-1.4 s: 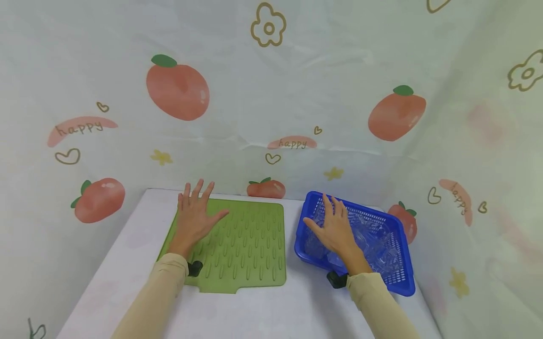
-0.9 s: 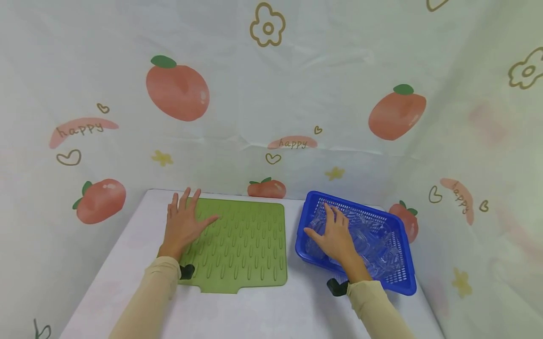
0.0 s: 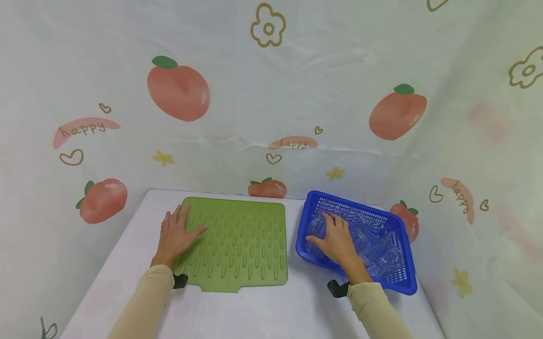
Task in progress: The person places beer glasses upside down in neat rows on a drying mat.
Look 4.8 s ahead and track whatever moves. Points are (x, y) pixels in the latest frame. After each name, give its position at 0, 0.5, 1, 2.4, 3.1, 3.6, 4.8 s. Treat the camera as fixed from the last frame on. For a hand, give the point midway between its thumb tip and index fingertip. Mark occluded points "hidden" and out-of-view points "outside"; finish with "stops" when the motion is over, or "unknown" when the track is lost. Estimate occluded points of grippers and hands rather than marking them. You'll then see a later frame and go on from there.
clear beer glass: (321, 235) (321, 235) (321, 235) (320, 234) (320, 232) (319, 229) (306, 210)
left hand: (193, 217) (192, 226) (192, 233) stops
right hand: (314, 226) (316, 229) (316, 229) (320, 227) (321, 223) (318, 217) (316, 201)

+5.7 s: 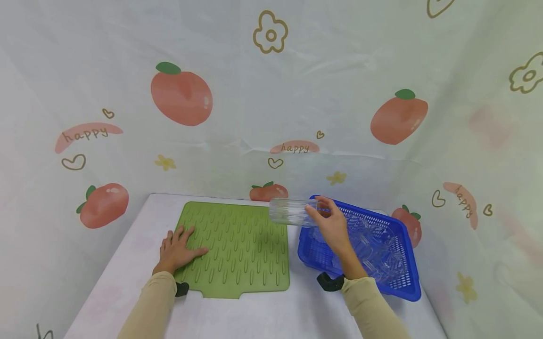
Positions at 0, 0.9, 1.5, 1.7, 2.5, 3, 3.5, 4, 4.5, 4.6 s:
clear beer glass: (294, 212) (273, 213) (259, 214) (256, 215) (249, 214) (244, 215) (238, 211) (229, 213) (225, 209) (224, 210)
right hand: (309, 203) (290, 205) (276, 207) (273, 206) (265, 206) (261, 207) (255, 206) (244, 205) (240, 202) (239, 202)

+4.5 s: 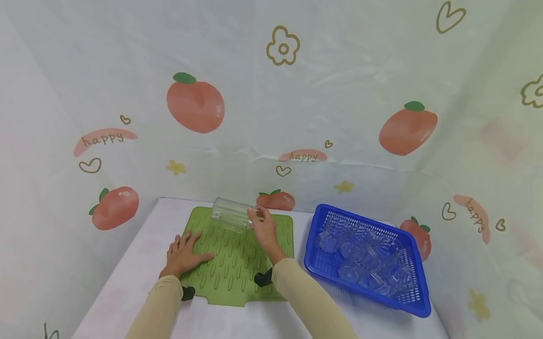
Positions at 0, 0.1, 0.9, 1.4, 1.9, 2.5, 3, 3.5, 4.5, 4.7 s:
clear beer glass: (233, 215) (232, 216) (230, 218) (233, 219) (233, 221) (231, 223) (232, 223) (231, 226) (221, 218) (219, 217)
right hand: (248, 208) (247, 208) (245, 212) (248, 214) (247, 216) (246, 217) (246, 218) (245, 219) (251, 219) (253, 220)

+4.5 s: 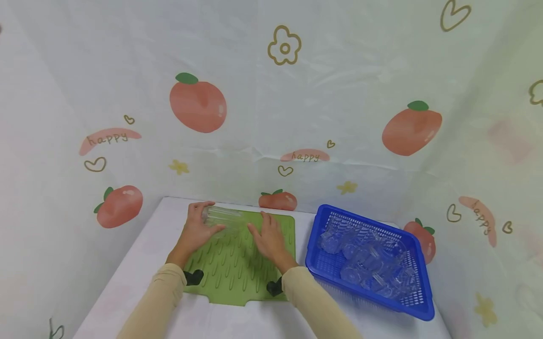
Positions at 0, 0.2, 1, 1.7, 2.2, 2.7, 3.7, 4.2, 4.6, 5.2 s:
clear beer glass: (222, 218) (220, 217) (214, 211) stops
left hand: (216, 215) (213, 214) (211, 208) (210, 206) (212, 207) (212, 206) (212, 206) (205, 206) (199, 216) (196, 232)
right hand: (252, 218) (255, 220) (258, 219) (265, 218) (270, 220) (275, 220) (283, 220) (290, 218) unknown

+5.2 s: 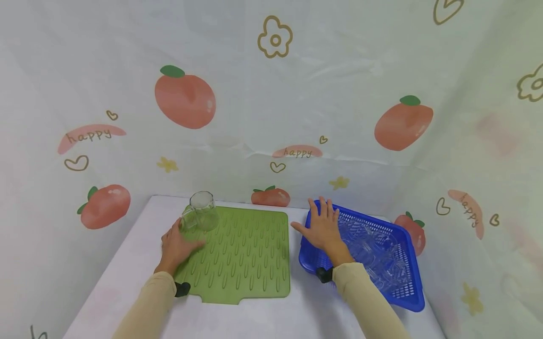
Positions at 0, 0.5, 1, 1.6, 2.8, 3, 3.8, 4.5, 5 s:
clear beer glass: (325, 235) (325, 235) (325, 235) (325, 235) (325, 235) (325, 235) (325, 236) (327, 231) (327, 222)
left hand: (187, 231) (189, 239) stops
right hand: (300, 212) (303, 213) (307, 213) (311, 216) (315, 224) (316, 226) (322, 228) (327, 219) (329, 213)

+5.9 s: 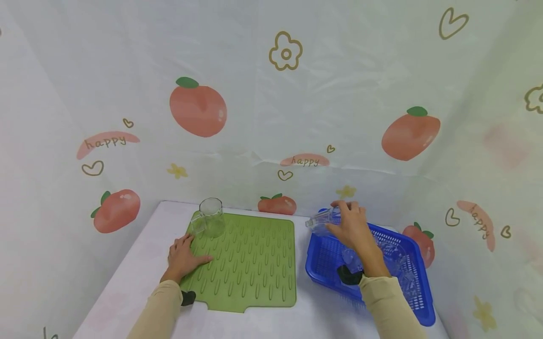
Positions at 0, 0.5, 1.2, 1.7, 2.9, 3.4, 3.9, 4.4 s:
clear beer glass: (326, 221) (317, 220) (304, 218) (292, 216) (263, 223) (256, 224) (252, 226) (247, 230)
right hand: (328, 216) (322, 215) (313, 212) (304, 213) (274, 220) (267, 221) (263, 224) (257, 227)

